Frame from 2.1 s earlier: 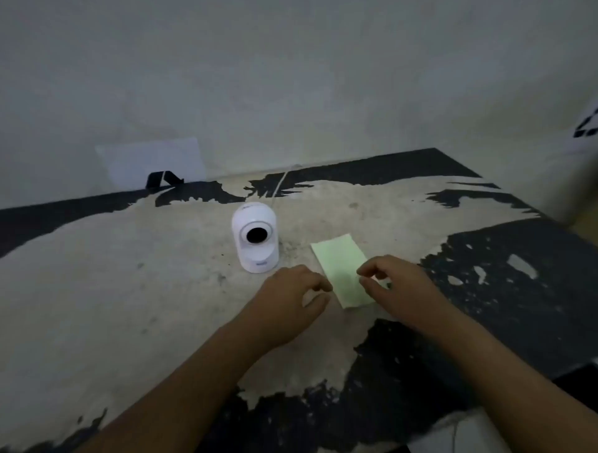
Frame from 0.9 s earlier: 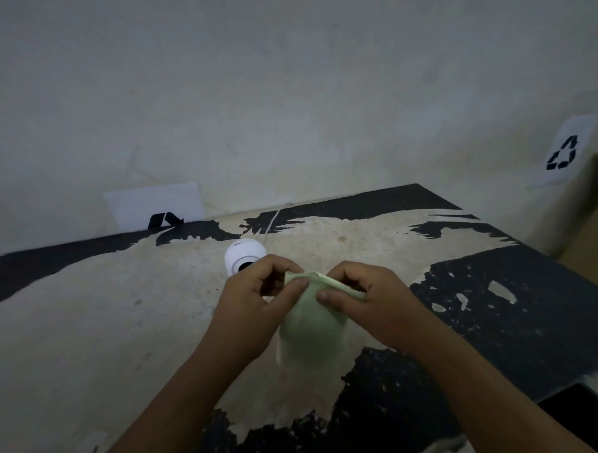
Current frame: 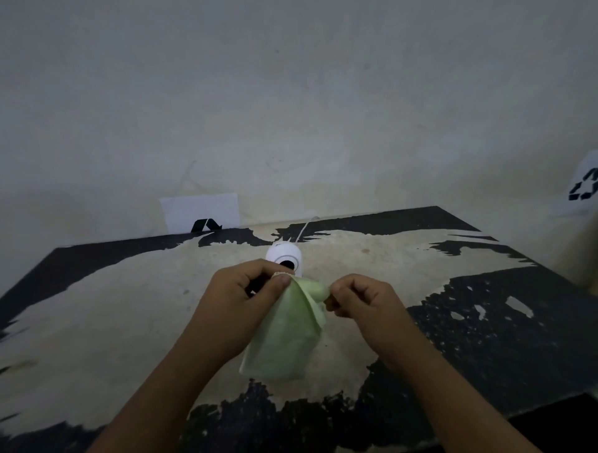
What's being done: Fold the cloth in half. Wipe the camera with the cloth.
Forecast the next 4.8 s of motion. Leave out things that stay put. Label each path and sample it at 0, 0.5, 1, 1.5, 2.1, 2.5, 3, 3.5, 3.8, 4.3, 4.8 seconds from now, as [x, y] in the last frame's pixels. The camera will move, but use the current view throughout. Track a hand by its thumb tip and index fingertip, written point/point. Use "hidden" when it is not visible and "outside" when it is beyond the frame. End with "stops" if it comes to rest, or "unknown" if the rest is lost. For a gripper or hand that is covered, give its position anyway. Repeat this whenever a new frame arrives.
light green cloth: [287, 327] [293, 335] [281, 347] [283, 323] [328, 272] [308, 271] [300, 257] [304, 276] [297, 257] [305, 280] [251, 283]
left hand: [284, 275]/[296, 278] [266, 278]/[288, 291] [266, 322]/[274, 317] [253, 307]/[266, 315] [270, 285]/[263, 266] [300, 287]/[272, 259] [297, 291]/[272, 262] [292, 293]/[268, 262] [292, 293]/[269, 262] [277, 282]/[261, 252] [242, 277]/[245, 276]
right hand: [331, 282]/[318, 292] [304, 297]/[293, 290] [287, 330]/[274, 314] [302, 301]/[298, 303] [329, 266]/[329, 270] [310, 272]/[307, 267] [294, 264]/[295, 244] [293, 274]/[291, 265] [295, 265]/[299, 242] [312, 277]/[299, 272] [300, 258]/[303, 252]

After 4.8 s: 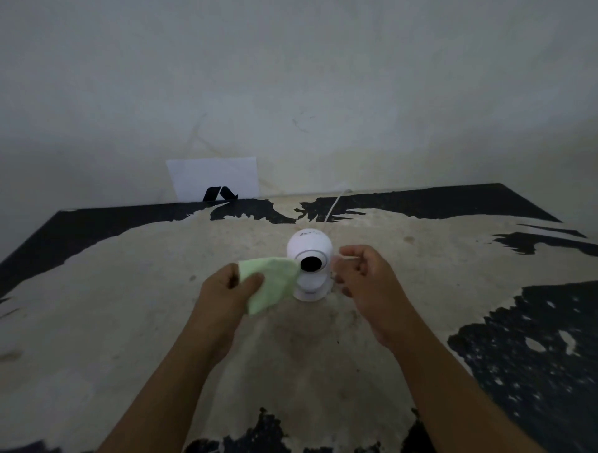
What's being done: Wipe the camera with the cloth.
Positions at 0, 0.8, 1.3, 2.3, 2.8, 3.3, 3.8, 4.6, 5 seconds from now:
light green cloth: [268, 281] [297, 242] [297, 248] [299, 308] [328, 222] [292, 240] [315, 227] [300, 227] [321, 230]
left hand: [256, 275]/[260, 273] [299, 253]/[285, 224] [301, 253]/[290, 228] [286, 290]/[312, 292] [283, 229]/[281, 212] [321, 287]/[292, 258] [316, 285]/[292, 257] [303, 276]/[291, 260] [321, 287]/[293, 250]
right hand: [333, 256]/[337, 247] [319, 242]/[319, 236] [319, 242]/[319, 236] [330, 236]/[332, 225] [343, 211]/[346, 214] [290, 244]/[283, 230] [286, 252]/[309, 222] [261, 262]/[287, 225] [298, 240]/[310, 238]

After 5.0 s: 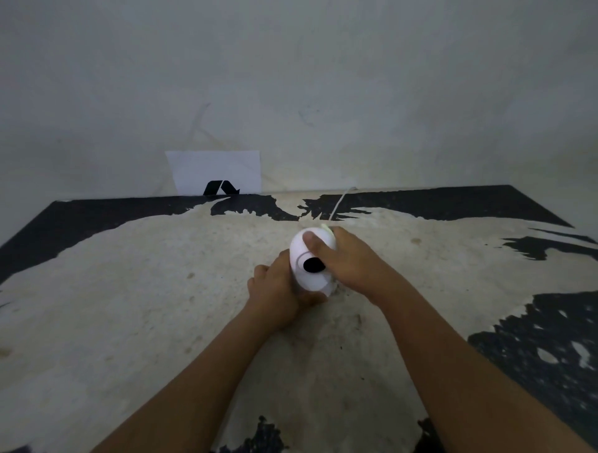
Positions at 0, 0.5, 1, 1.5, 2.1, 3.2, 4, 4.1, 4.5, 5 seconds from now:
light green cloth: [327, 230] [328, 307] [303, 287] [329, 290] [327, 299] [330, 284] [306, 292] [308, 302] [331, 300] [287, 302]
left hand: [324, 289]/[296, 249] [289, 276]/[284, 246] [297, 280]/[297, 274] [334, 275]/[294, 255] [332, 287]/[296, 254] [332, 271]/[293, 253] [298, 288]/[291, 296] [301, 295]/[296, 300] [277, 269]/[295, 250] [286, 252]/[307, 228]
right hand: [303, 240]/[314, 237] [333, 286]/[319, 291] [329, 230]/[325, 222] [319, 229]/[314, 227] [320, 230]/[315, 227] [320, 230]/[315, 226] [341, 238]/[344, 226] [328, 283]/[334, 256] [340, 292]/[347, 299] [286, 286]/[328, 256]

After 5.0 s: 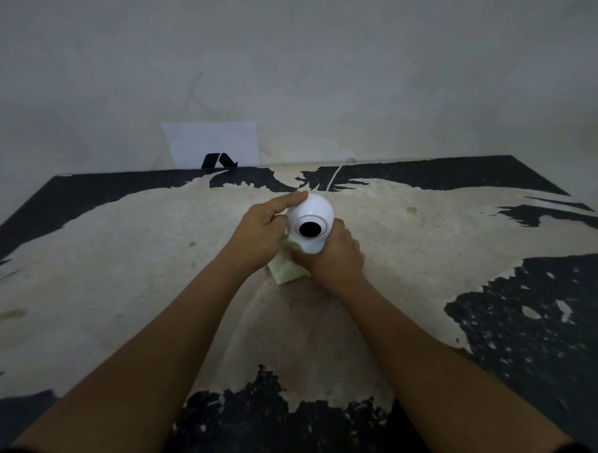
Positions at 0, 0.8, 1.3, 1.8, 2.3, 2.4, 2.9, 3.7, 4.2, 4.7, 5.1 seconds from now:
light green cloth: [285, 267] [311, 271] [318, 268] [285, 265] [325, 237] [324, 239] [297, 236] [306, 249] [312, 236] [315, 236] [303, 230]
left hand: [283, 218]/[303, 194] [282, 216]/[303, 194] [292, 206]/[304, 193] [294, 206]/[304, 193] [294, 201]/[305, 192] [297, 199]/[305, 191] [292, 230]/[291, 220] [314, 236]/[292, 207] [314, 230]/[293, 212] [321, 226]/[293, 211] [293, 220]/[293, 213]
right hand: [284, 251]/[325, 224] [307, 254]/[333, 216] [325, 247]/[337, 223] [287, 259]/[331, 217] [337, 221]/[345, 231] [334, 227]/[341, 234] [328, 186]/[318, 188] [320, 195]/[315, 197] stops

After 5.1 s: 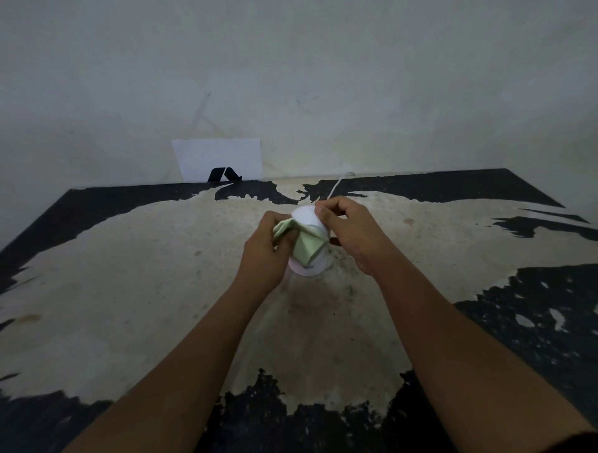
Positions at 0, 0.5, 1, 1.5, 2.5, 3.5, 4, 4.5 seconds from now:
light green cloth: [302, 240] [312, 256] [311, 234] [333, 179] hidden hidden [299, 207] [286, 255]
left hand: [293, 230]/[293, 224] [316, 242]/[293, 220] [294, 223]/[289, 223] [299, 190]/[289, 177] [300, 212]/[286, 190] [292, 206]/[314, 227] [291, 227]/[299, 204] [269, 256]/[289, 241]
right hand: [318, 207]/[313, 209] [319, 207]/[313, 208] [322, 204]/[311, 205] [343, 181]/[349, 183] [335, 203]/[316, 210] [318, 212]/[333, 203] [314, 211]/[313, 208] [346, 218]/[336, 220]

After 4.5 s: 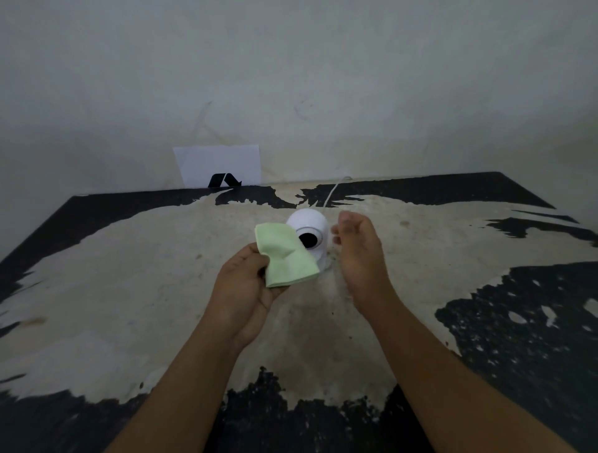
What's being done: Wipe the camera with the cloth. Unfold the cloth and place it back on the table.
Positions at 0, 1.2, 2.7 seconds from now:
light green cloth: [285, 255] [406, 276] [385, 301]
left hand: [269, 257]/[287, 242] [390, 283]/[392, 291] [304, 291]/[298, 281]
right hand: [342, 220]/[332, 222] [403, 265]/[400, 276] [373, 266]/[366, 258]

